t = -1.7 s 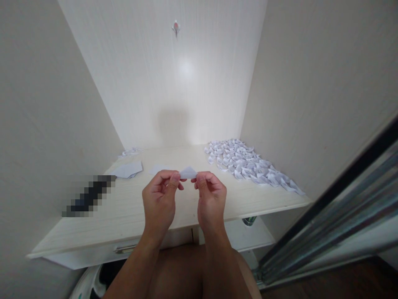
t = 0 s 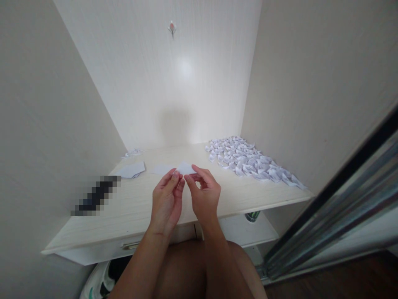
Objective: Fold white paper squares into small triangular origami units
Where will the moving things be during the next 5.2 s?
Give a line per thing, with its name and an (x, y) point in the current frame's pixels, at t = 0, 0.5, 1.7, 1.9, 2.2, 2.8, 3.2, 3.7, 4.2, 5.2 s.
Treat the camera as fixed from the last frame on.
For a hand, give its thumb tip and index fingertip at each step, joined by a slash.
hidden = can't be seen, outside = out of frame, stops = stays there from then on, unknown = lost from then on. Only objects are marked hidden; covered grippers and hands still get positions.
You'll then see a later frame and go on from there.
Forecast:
small folded white paper: (185, 169) (184, 170) (187, 169) (187, 169) (187, 169) (189, 170) (192, 172) (195, 174) stops
left hand: (179, 171)/(176, 171) (180, 173)/(174, 169) (184, 175)/(178, 168) (184, 174)/(178, 167) (184, 174)/(178, 168) (187, 175)/(180, 167) (189, 176)/(185, 171) (190, 181)/(192, 177) (186, 180)/(189, 178) (192, 176)/(192, 174)
right hand: (187, 176)/(190, 165) (187, 175)/(189, 166) (188, 174)/(193, 166) (188, 173)/(193, 166) (188, 174)/(193, 167) (190, 175)/(196, 169) (193, 175)/(197, 170) (198, 176)/(198, 172) (198, 179)/(193, 167) (195, 174)/(197, 170)

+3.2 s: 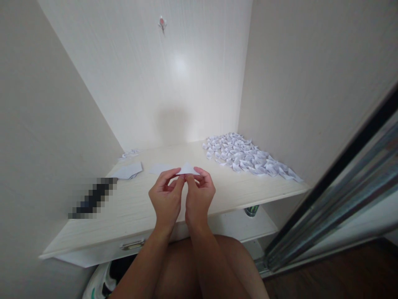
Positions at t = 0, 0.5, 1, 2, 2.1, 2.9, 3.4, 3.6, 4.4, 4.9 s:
small folded white paper: (187, 169) (190, 172) (188, 172) (189, 171) (187, 172) (182, 177) (183, 177) (183, 176) (182, 177) (179, 183)
left hand: (184, 174)/(180, 170) (186, 179)/(187, 175) (181, 178)/(184, 176) (187, 174)/(187, 172) (189, 174)/(185, 170) (187, 175)/(183, 171) (186, 174)/(182, 171) (185, 173)/(181, 171) (187, 178)/(182, 184) (185, 175)/(183, 180)
right hand: (188, 173)/(193, 168) (194, 174)/(193, 170) (194, 176)/(188, 164) (191, 171)/(192, 168) (189, 173)/(194, 169) (185, 175)/(186, 180) (187, 174)/(186, 180) (187, 173)/(186, 178) (187, 173)/(185, 176) (182, 178)/(183, 182)

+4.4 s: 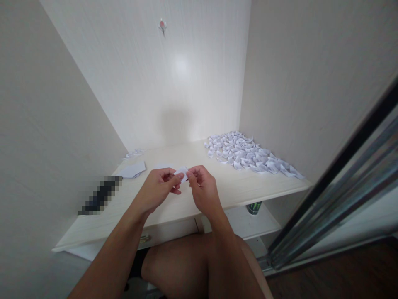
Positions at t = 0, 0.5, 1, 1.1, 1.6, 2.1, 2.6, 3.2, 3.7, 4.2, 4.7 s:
small folded white paper: (183, 174) (180, 181) (179, 181) (177, 179) (171, 169) (168, 160) (169, 161) (167, 162) (166, 163) (172, 166) (176, 168)
left hand: (188, 175)/(183, 182) (186, 173)/(184, 178) (182, 171)/(181, 179) (181, 170)/(179, 178) (173, 164)/(170, 170) (170, 162)/(168, 167) (169, 161)/(168, 164) (166, 161)/(164, 160) (169, 163)/(165, 161) (172, 169)/(174, 164) (175, 172)/(177, 165)
right hand: (188, 171)/(186, 174) (183, 175)/(184, 180) (178, 174)/(180, 175) (177, 172)/(179, 174) (167, 163)/(173, 169) (166, 158)/(173, 167) (165, 158)/(172, 164) (165, 160)/(170, 165) (165, 162)/(170, 164) (171, 164)/(175, 164) (176, 171)/(178, 166)

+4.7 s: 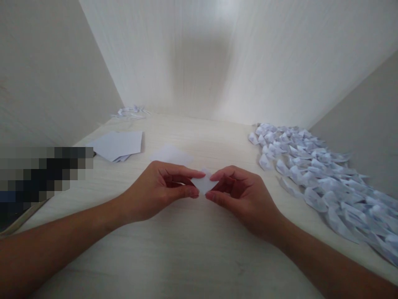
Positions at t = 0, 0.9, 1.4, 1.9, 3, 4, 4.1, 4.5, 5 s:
small folded white paper: (204, 184) (204, 199) (204, 204) (202, 201) (202, 204) (202, 207) (203, 207) stops
left hand: (200, 193)/(206, 177) (201, 203)/(207, 203) (197, 201)/(205, 210) (194, 193)/(199, 197) (196, 197)/(204, 205) (194, 197)/(197, 203) (195, 197)/(200, 205) (197, 201)/(202, 209) (197, 218)/(196, 211)
right hand: (206, 195)/(211, 181) (209, 201)/(206, 205) (209, 205)/(202, 211) (212, 199)/(207, 201) (206, 196)/(202, 198) (210, 198)/(206, 201) (210, 198)/(206, 201) (212, 197)/(202, 201) (211, 200)/(205, 202)

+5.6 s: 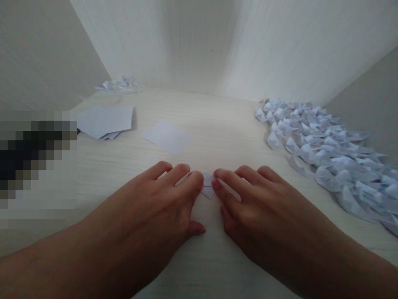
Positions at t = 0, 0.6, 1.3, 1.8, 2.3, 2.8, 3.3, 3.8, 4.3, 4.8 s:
small folded white paper: (208, 184) (206, 190) (207, 181) (209, 178) (207, 180) (205, 185) (202, 187) (201, 190) (203, 193) (204, 192)
left hand: (201, 218)/(197, 203) (200, 185)/(208, 177) (209, 168)/(207, 166) (212, 170)/(212, 167) (210, 181)/(211, 176) (208, 174)/(207, 180) (203, 175)/(202, 182) (210, 179)/(201, 176) (212, 180)/(201, 170) (210, 187)/(213, 168)
right hand: (225, 204)/(217, 201) (217, 190)/(210, 191) (217, 186)/(213, 177) (226, 172)/(220, 178) (220, 177)/(217, 179) (214, 178)/(209, 176) (209, 179)/(208, 188) (206, 181)/(206, 191) (204, 182)/(207, 197) (208, 186)/(209, 203)

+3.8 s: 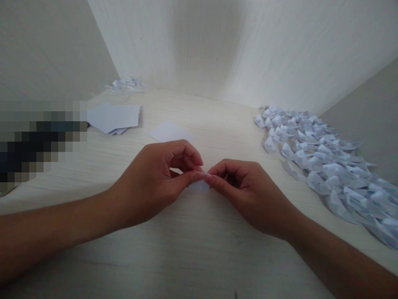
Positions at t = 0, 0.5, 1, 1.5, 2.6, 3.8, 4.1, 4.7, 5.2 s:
small folded white paper: (200, 184) (201, 187) (203, 186) (206, 171) (212, 168) (212, 169) (211, 170) (210, 169) (210, 176)
left hand: (208, 174)/(201, 172) (211, 175)/(201, 166) (209, 181)/(212, 165) (208, 172)/(204, 162) (212, 174)/(210, 171) (213, 172)/(213, 167) (211, 173)/(214, 172) (212, 172)/(218, 170) (213, 175)/(212, 177)
right hand: (205, 176)/(204, 185) (203, 177)/(205, 191) (207, 180)/(206, 197) (213, 174)/(209, 175) (218, 175)/(225, 167) (220, 169)/(212, 168) (219, 169)/(211, 169) (216, 170)/(209, 173) (214, 176)/(213, 186)

